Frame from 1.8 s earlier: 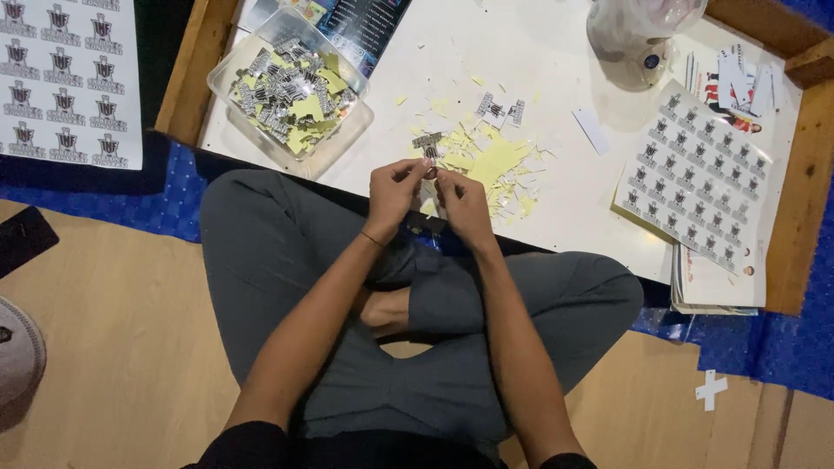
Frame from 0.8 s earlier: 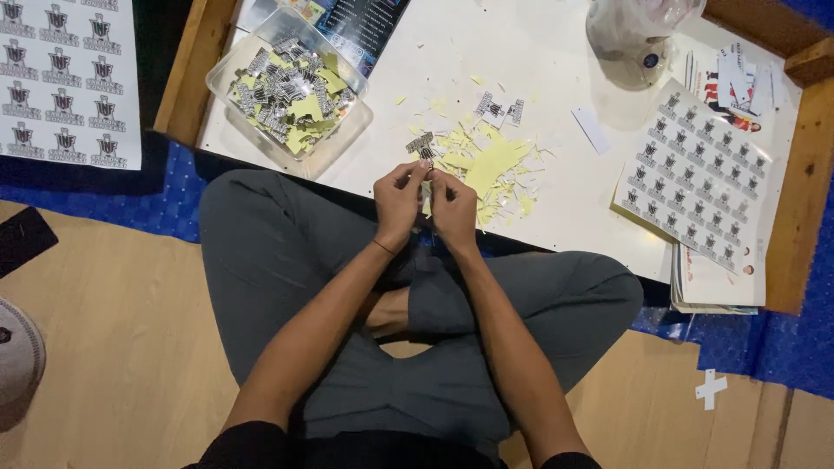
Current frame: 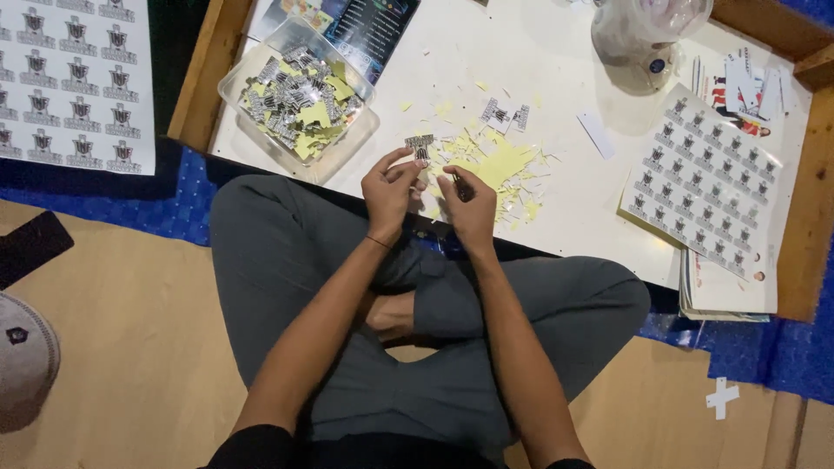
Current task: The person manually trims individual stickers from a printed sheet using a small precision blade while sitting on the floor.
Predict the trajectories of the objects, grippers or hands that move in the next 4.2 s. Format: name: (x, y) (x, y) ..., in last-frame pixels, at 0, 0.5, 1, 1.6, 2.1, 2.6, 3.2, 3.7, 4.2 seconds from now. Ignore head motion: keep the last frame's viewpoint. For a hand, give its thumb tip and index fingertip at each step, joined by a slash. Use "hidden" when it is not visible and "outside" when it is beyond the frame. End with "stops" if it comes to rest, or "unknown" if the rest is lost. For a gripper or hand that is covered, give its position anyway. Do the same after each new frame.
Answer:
small black snips: (461, 188) (541, 200) (621, 193) (509, 180) (476, 190) (473, 195) (491, 184) (489, 190) (499, 183)
logo sticker with yellow backing: (420, 147) (373, 134) hidden hidden hidden hidden hidden hidden hidden
logo sticker with yellow backing: (494, 171) (494, 171) (494, 171) (501, 184) (462, 182) (459, 182) (467, 171) (472, 192) (483, 182)
left hand: (419, 164)/(410, 151) (394, 126)/(391, 117) (401, 141)/(399, 149) (449, 182)/(441, 186) (444, 174)/(437, 167) (443, 171)/(437, 164) (444, 174)/(438, 166) (450, 184)/(452, 176) (451, 180)/(456, 177)
right hand: (437, 181)/(444, 170) (529, 191)/(523, 184) (602, 191)/(602, 184) (489, 203)/(505, 177) (458, 192)/(456, 193) (449, 195)/(458, 182) (469, 177)/(474, 166) (467, 193)/(467, 189) (479, 180)/(474, 176)

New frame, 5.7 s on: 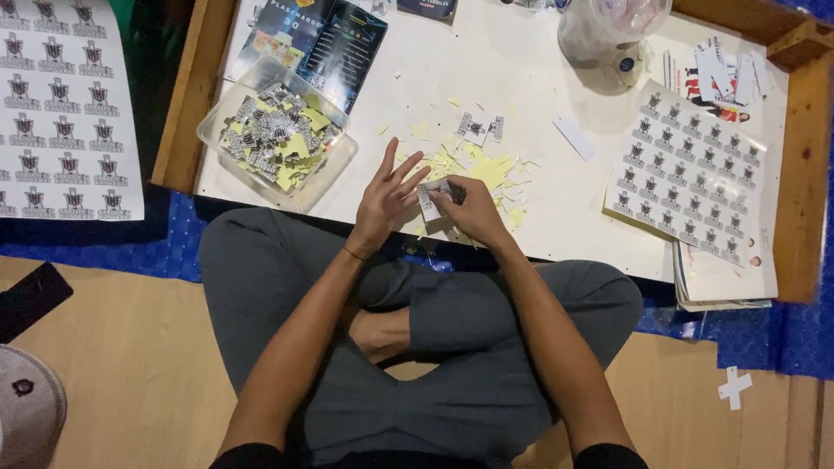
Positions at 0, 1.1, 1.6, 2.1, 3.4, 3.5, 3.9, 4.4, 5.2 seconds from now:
small black snips: (456, 193) (446, 201) (472, 185) (444, 191) (419, 189) stops
logo sticker with yellow backing: (434, 198) (429, 188) (427, 174) (406, 164) (407, 171) stops
left hand: (400, 179)/(393, 138) (404, 188)/(421, 192) (410, 178)/(400, 185) (404, 175)/(403, 166) stops
right hand: (432, 198)/(433, 199) (444, 200)/(435, 192) (442, 185)/(446, 178) (440, 186)/(425, 189) (420, 192)/(410, 210) (420, 193)/(410, 210) (420, 193)/(410, 210) (421, 195)/(408, 204) (422, 193)/(414, 211)

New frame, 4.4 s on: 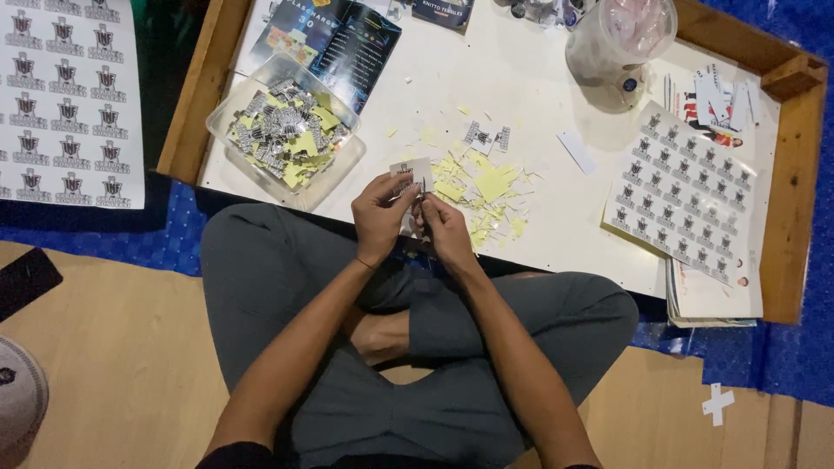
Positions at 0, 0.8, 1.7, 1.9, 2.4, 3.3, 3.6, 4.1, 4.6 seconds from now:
small black snips: (424, 195) (424, 196) (432, 193) (434, 193) (437, 191) (453, 193) (459, 187) (425, 196) (423, 197)
logo sticker with yellow backing: (412, 176) (412, 177) (421, 184) (423, 185) (426, 187) (424, 192) (412, 183) stops
left hand: (417, 189)/(409, 174) (415, 190)/(409, 174) (425, 198)/(419, 181) (426, 200)/(421, 183) (430, 202)/(424, 185) (431, 208)/(432, 196) (416, 192)/(414, 174) (417, 189)/(409, 171) (417, 190)/(407, 174)
right hand: (425, 202)/(410, 210) (426, 199)/(416, 217) (434, 197)/(453, 167) (435, 198)/(452, 169) (439, 196)/(456, 167) (437, 194)/(439, 183) (451, 189)/(443, 178) (433, 195)/(414, 199) (430, 197)/(413, 189)

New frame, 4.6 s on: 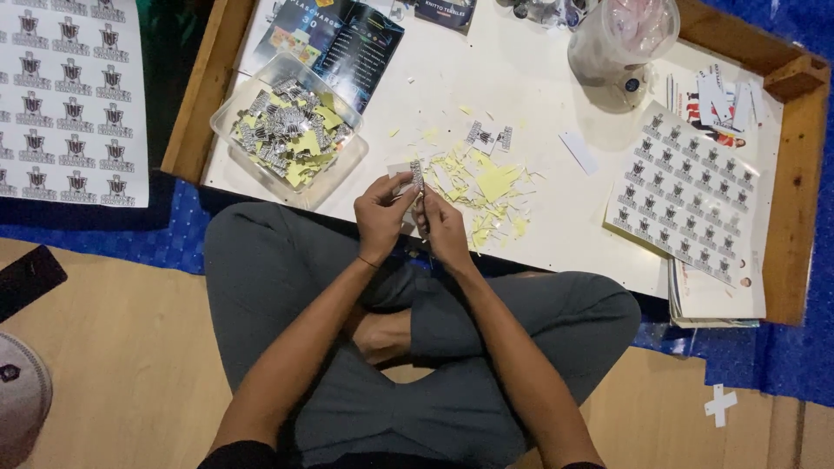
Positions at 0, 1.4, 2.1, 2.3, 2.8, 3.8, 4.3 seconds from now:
logo sticker with yellow backing: (407, 179) (408, 179) (409, 179) (409, 180) (408, 179) (406, 181) (420, 190)
right hand: (430, 195)/(414, 188) (431, 194)/(413, 201) (432, 197)/(421, 186) (431, 195)/(418, 186) (432, 194)/(419, 186) (431, 195)/(414, 208) (441, 192)/(430, 181)

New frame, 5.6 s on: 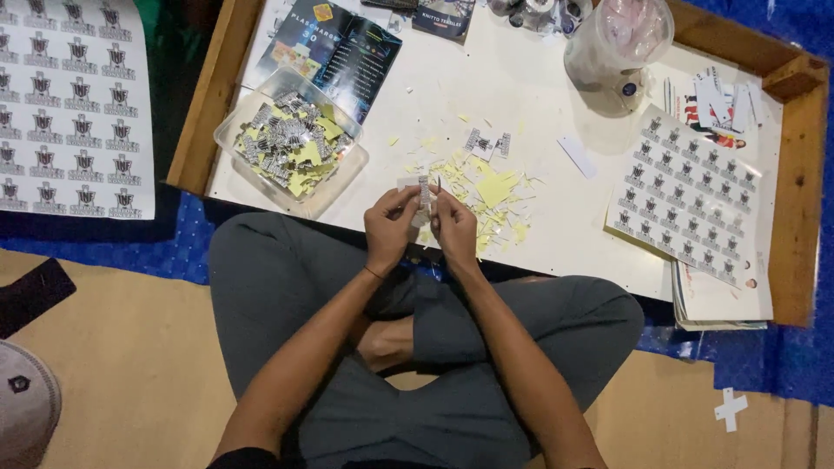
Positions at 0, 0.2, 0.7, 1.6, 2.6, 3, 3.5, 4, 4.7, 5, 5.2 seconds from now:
small black snips: (439, 193) (440, 193) (443, 198) (445, 197) (427, 198) (424, 208) (426, 202) (428, 202) (432, 199) stops
left hand: (417, 199)/(416, 184) (416, 194)/(416, 182) (412, 196)/(415, 187) (412, 192)/(396, 173) (407, 191)/(412, 180) (412, 192)/(408, 168) (423, 198)/(413, 170) (424, 199)/(415, 171) (427, 201)/(420, 174) (430, 205)/(425, 176) (429, 205)/(427, 176)
right hand: (441, 196)/(432, 186) (430, 201)/(430, 195) (431, 197)/(429, 198) (433, 197)/(430, 197) (428, 204)/(418, 201) (430, 207)/(414, 201) (434, 208)/(420, 193) (435, 205)/(424, 190) (436, 205)/(435, 184) (438, 203)/(442, 177) (439, 201)/(443, 176)

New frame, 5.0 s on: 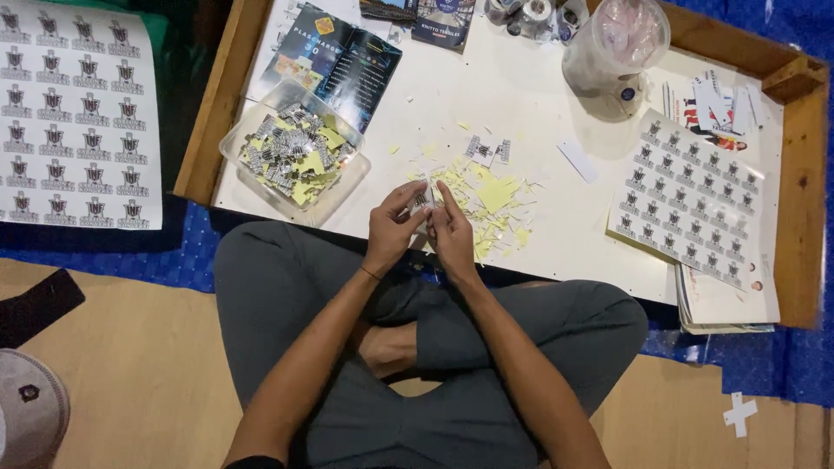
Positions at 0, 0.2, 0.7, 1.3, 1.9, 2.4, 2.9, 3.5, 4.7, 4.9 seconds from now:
left hand: (431, 210)/(426, 182) (430, 210)/(428, 181) (421, 201)/(422, 184) (422, 202)/(422, 184) (426, 206)/(425, 188) (427, 205)/(427, 187) (422, 204)/(418, 185) (418, 201)/(406, 171) (412, 194)/(405, 184) (412, 198)/(406, 187)
right hand: (440, 208)/(443, 182) (440, 206)/(444, 181) (436, 208)/(433, 188) (437, 208)/(434, 192) (439, 206)/(432, 195) (441, 206)/(435, 195) (438, 201)/(443, 184) (419, 215)/(425, 211) (435, 201)/(420, 227) (436, 197)/(425, 225)

